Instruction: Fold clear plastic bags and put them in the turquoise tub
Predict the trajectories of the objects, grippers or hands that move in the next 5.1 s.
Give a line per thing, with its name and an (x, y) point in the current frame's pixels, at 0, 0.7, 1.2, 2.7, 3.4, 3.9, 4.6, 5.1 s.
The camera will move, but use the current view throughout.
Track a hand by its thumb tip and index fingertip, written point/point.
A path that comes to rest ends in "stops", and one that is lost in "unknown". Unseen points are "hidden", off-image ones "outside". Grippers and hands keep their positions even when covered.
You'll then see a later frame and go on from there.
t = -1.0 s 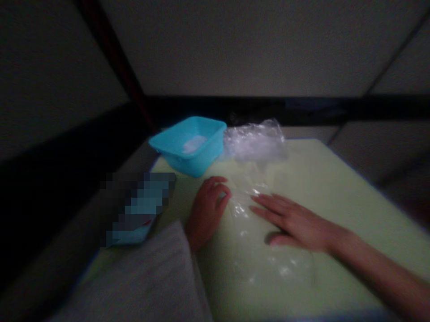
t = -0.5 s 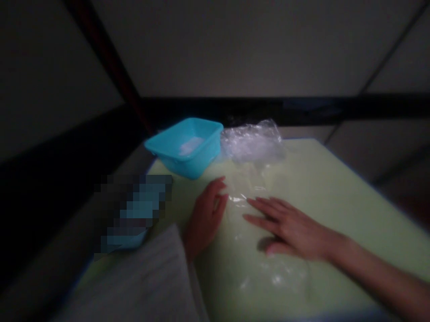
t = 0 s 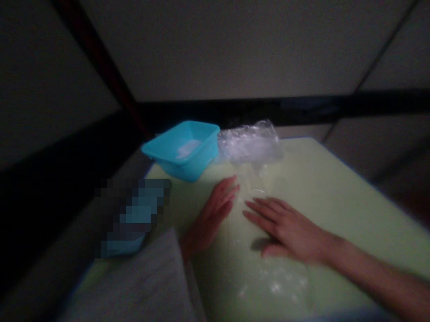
clear plastic bag: (257, 233) (258, 229) (260, 226) (255, 230) (255, 228) (254, 227) (255, 220) (256, 208)
left hand: (232, 200)/(234, 180) (244, 237)/(248, 203) (255, 273)/(264, 227) (245, 245)/(250, 208) (219, 202)/(241, 214) (221, 204)/(241, 219) (231, 238)/(246, 227) (238, 215)/(238, 223)
right hand: (259, 261)/(244, 214) (265, 222)/(256, 191) (266, 204)/(261, 182) (260, 260)/(246, 208) (285, 266)/(269, 253) outside (285, 235)/(288, 235) (328, 271)/(267, 213)

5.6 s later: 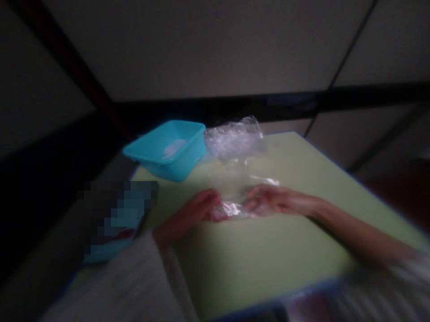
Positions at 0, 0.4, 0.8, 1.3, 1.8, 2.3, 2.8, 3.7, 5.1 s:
left hand: (224, 199)/(218, 206) (221, 196)/(221, 190) (220, 201)/(210, 184) (219, 212)/(209, 186) (219, 211)/(209, 186) (218, 207)/(207, 184) (217, 210)/(215, 182) (215, 193)/(217, 184) (213, 216)/(217, 218)
right hand: (264, 205)/(249, 198) (265, 194)/(259, 178) (263, 198)/(259, 176) (261, 204)/(255, 179) (260, 204)/(251, 182) (264, 191)/(265, 171) (267, 195)/(257, 184) (264, 188)/(258, 181) (269, 215)/(279, 221)

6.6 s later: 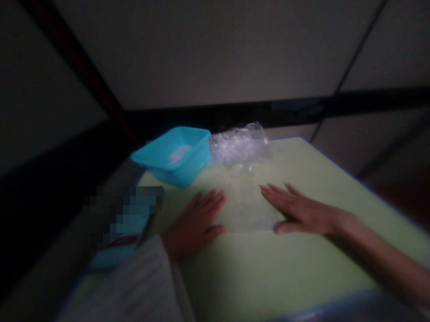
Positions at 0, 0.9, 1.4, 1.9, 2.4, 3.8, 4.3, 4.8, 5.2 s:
clear plastic bag: (246, 207) (246, 207) (246, 207) (247, 202) (246, 202) (251, 217) (246, 224) stops
left hand: (224, 229)/(227, 201) (224, 237)/(229, 225) (224, 235)/(227, 225) (222, 224)/(228, 219) (217, 219)/(221, 217) (229, 231)/(217, 198) (209, 198)/(207, 186) (216, 212)/(223, 203) (218, 215)/(226, 205)
right hand: (278, 233)/(262, 191) (280, 234)/(282, 236) (277, 231)/(280, 235) (281, 217)/(281, 221) (275, 226)/(272, 214) (268, 187)/(276, 198) (277, 206)/(273, 205) (272, 238)/(253, 190) (266, 233)/(250, 189)

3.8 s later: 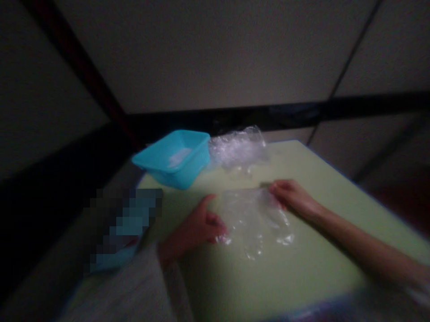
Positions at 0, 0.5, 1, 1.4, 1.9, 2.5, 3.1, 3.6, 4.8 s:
clear plastic bag: (250, 218) (245, 225) (245, 227) (246, 225) (247, 220) (247, 223) (243, 220) (239, 217) (240, 217)
left hand: (228, 232)/(217, 199) (209, 200)/(207, 188) (216, 214)/(223, 204) (218, 216)/(225, 206) (218, 216)/(224, 208) (216, 216)/(225, 209) (229, 235)/(241, 220) (254, 268)/(262, 249) (264, 292)/(275, 257)
right hand: (266, 188)/(275, 200) (275, 207)/(271, 207) (270, 239)/(252, 192) (265, 234)/(249, 190) (271, 231)/(255, 188) (273, 235)/(251, 202) (270, 205)/(258, 202) (268, 199)/(257, 194) (268, 198)/(259, 195)

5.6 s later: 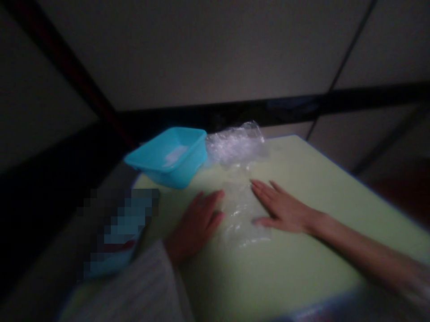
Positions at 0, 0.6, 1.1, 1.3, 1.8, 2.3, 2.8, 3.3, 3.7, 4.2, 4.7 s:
left hand: (219, 212)/(224, 196) (220, 213)/(225, 197) (220, 216)/(224, 196) (222, 220)/(225, 198) (220, 216)/(223, 191) (221, 219)/(228, 205) (223, 222)/(230, 208) (218, 217)/(224, 205) (221, 222)/(230, 214) (222, 224)/(229, 218) (221, 223)/(229, 218)
right hand: (255, 228)/(249, 188) (256, 227)/(251, 187) (257, 229)/(251, 188) (257, 228)/(251, 188) (267, 221)/(253, 184) (272, 237)/(282, 241) (272, 241)/(280, 248) (275, 234)/(284, 239) (276, 240)/(282, 244) (283, 231)/(275, 243) (287, 230)/(280, 243)

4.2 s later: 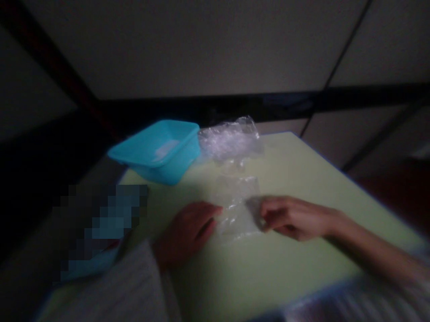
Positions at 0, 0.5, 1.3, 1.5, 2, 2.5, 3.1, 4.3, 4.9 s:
clear plastic bag: (237, 208) (238, 209) (238, 209) (238, 209) (237, 209) (236, 207) (236, 209) (232, 207) (233, 191)
left hand: (213, 221)/(222, 215) (213, 221)/(221, 215) (213, 220)/(222, 215) (213, 219)/(222, 214) (214, 220)/(222, 215) (212, 220)/(221, 215) (214, 223)/(222, 218) (207, 210)/(212, 203) (203, 203)/(204, 185)
right hand: (275, 227)/(267, 239) (278, 226)/(271, 239) (275, 224)/(275, 235) (269, 233)/(276, 235) (268, 233)/(277, 239) (271, 229)/(267, 229) (264, 212)/(263, 212) (267, 214)/(257, 210) (255, 190)/(257, 186)

